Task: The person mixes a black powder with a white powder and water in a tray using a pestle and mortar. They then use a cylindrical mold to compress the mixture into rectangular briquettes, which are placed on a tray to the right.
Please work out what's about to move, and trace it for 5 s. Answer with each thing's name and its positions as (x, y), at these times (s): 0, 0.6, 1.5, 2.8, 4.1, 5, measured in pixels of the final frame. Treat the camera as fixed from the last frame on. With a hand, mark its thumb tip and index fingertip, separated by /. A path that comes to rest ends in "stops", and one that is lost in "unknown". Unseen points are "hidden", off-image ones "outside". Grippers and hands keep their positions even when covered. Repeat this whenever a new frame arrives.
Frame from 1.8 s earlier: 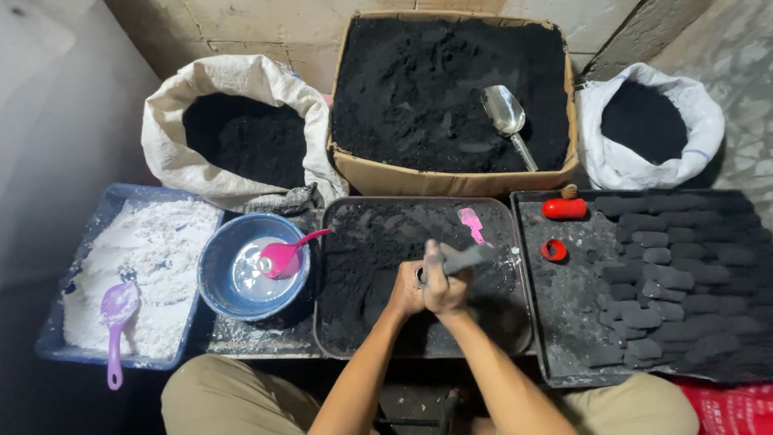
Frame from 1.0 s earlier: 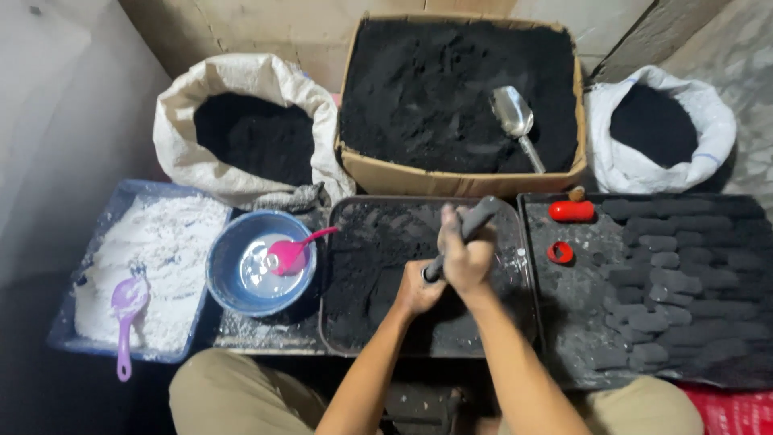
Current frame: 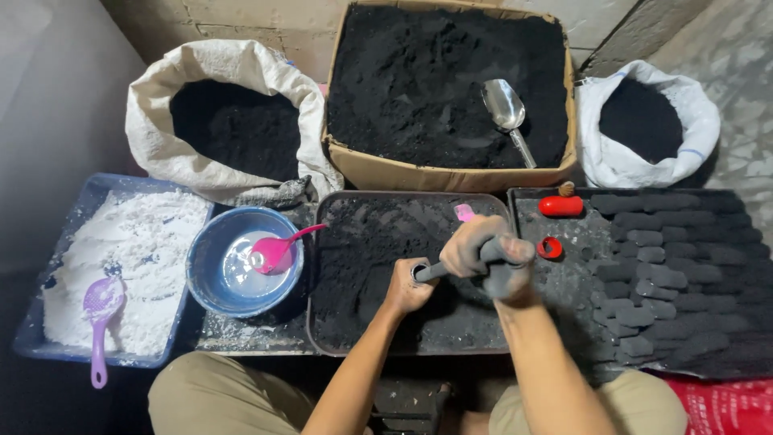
metal tube mold: (419, 274) (421, 272) (422, 273) (394, 254) (391, 261) (390, 252)
dark gray pestle rod: (471, 259) (482, 265) (464, 273) (436, 309) (434, 309) (430, 294)
left hand: (435, 275)/(428, 282) (439, 275)/(429, 282) (428, 291)/(410, 269) (402, 233)/(397, 240) (384, 236)/(391, 248) (385, 224)/(393, 236)
right hand: (507, 239)/(488, 275) (540, 239)/(490, 270) (479, 255)/(488, 268) (434, 318)/(439, 299) (427, 316)/(433, 303) (427, 302)/(428, 292)

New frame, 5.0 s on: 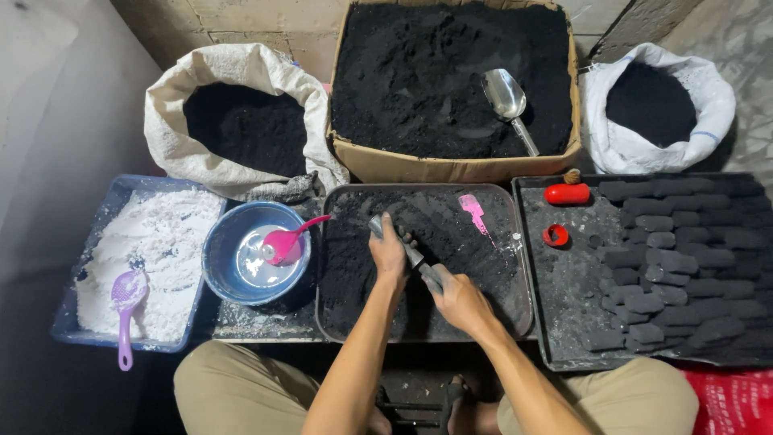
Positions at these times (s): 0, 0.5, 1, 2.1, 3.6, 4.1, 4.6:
metal tube mold: (395, 240) (398, 245) (408, 254) (404, 258) (409, 259) (418, 250) (410, 234)
dark gray pestle rod: (432, 279) (434, 285) (437, 288) (435, 287) (435, 285) (448, 286) (442, 269)
black briquette: hidden hidden hidden hidden hidden (381, 255) (372, 237)
left hand: (389, 214)/(398, 225) (391, 219)/(400, 230) (402, 228)/(411, 240) (396, 233)/(406, 244) (411, 235)/(415, 250) (391, 253)/(382, 257) (388, 243)/(358, 216)
right hand: (429, 286)/(430, 277) (429, 292)/(431, 284) (431, 289)/(434, 279) (421, 286)/(430, 277) (417, 282)/(430, 273) (425, 273)/(437, 268) (415, 258)/(429, 246)

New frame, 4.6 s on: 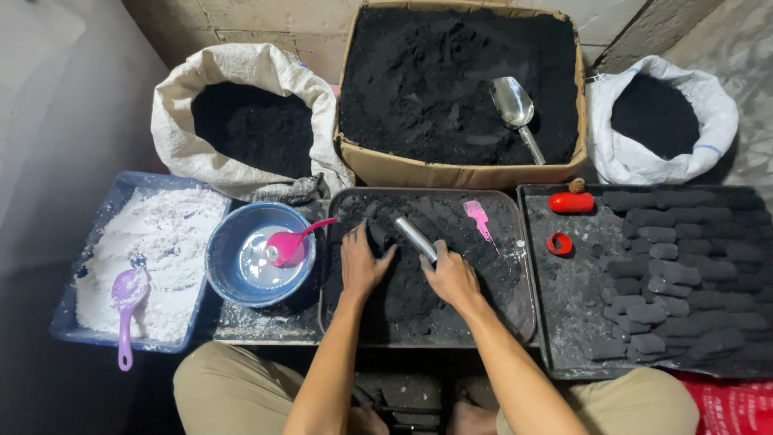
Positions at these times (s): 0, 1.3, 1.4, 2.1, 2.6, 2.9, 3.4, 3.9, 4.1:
dark gray pestle rod: (447, 275) (471, 300) stops
black briquette: (378, 242) (395, 249) (396, 249) (407, 265) (402, 269) (399, 263) (438, 263) (629, 274) (637, 269)
left hand: (394, 248)/(364, 220) (394, 266)/(385, 231) (401, 269)/(384, 229) (406, 286)/(400, 249) (370, 273)/(375, 248) (371, 268)/(375, 251) stops
right hand: (420, 264)/(434, 252) (393, 259)/(401, 241) (393, 256)/(404, 241) (421, 277)/(408, 258) (398, 282)/(408, 247) (392, 275)/(407, 245) (424, 271)/(442, 241) (612, 280)/(651, 268) (619, 270)/(656, 258)

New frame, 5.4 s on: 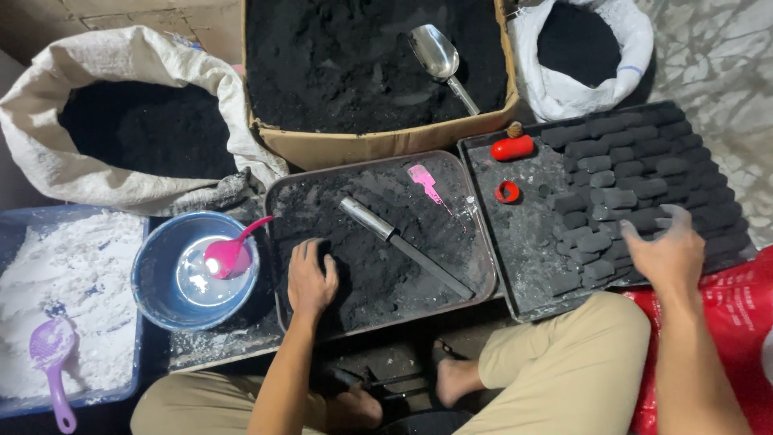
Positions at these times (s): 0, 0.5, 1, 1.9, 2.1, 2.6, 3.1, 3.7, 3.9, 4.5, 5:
black briquette: (646, 222) (633, 220) (580, 193) (543, 166) (545, 162) (546, 166) (549, 171) (529, 175) (548, 162) (557, 188) (558, 188)
right hand: (625, 225)/(664, 213) (613, 223)/(655, 209) (563, 196)/(595, 181) (530, 167)/(559, 162) (533, 167)/(561, 163) (535, 172)/(568, 151) (537, 177)/(570, 166) (510, 179)/(527, 185) (540, 161)/(550, 158) (538, 188)/(559, 165) (539, 188)/(565, 166)

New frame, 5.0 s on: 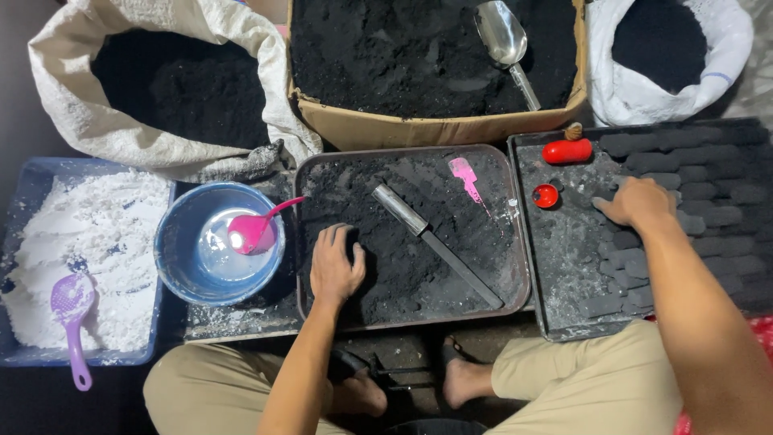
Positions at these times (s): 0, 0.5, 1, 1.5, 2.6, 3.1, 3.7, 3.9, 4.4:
metal tube mold: (399, 209) (399, 209) (399, 209) (394, 206) (449, 189) (449, 189) (457, 182) (445, 183) (445, 183)
dark gray pestle rod: (460, 268) (460, 268) (459, 264) (451, 268) (481, 266) (481, 266) (489, 250) (482, 252) (482, 252)
left hand: (356, 244)/(354, 230) (359, 246)/(353, 229) (379, 253)/(363, 220) (396, 267)/(370, 229) (379, 273)/(349, 242) (371, 286)/(342, 254) (399, 303)/(356, 263) (398, 304)/(370, 249) (382, 266)/(360, 225)
right hand: (591, 200)/(623, 179) (537, 242)/(553, 237) (454, 271)/(461, 259) (444, 269)/(448, 260) (403, 269)/(441, 221) (443, 258)/(445, 240) (480, 237)/(488, 226) (455, 250)/(458, 231) (390, 250)/(413, 205)

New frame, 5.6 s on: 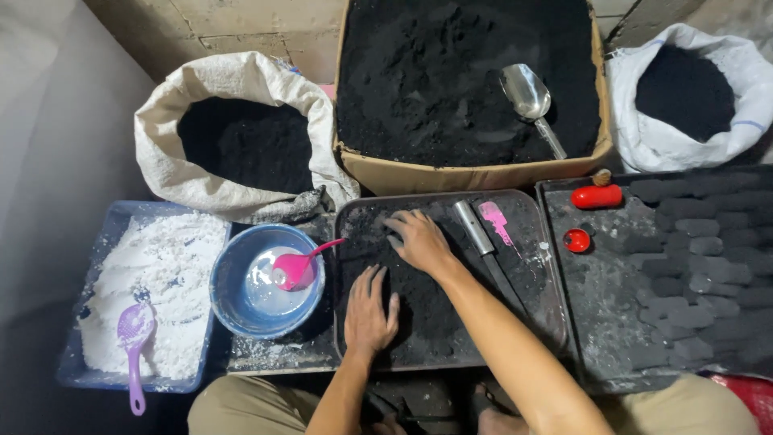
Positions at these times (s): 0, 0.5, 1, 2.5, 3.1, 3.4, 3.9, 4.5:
left hand: (397, 296)/(385, 269) (396, 294)/(386, 272) (395, 294)/(385, 273) (393, 293)/(384, 272) (399, 297)/(383, 270) (393, 297)/(382, 275) (391, 296)/(385, 274) (411, 292)/(396, 254)
right hand: (389, 237)/(385, 223) (403, 249)/(401, 241) (419, 267)/(413, 266) (425, 315)/(440, 266) (399, 300)/(387, 266) (404, 302)/(395, 268) (414, 296)/(414, 278) (416, 297)/(419, 268)

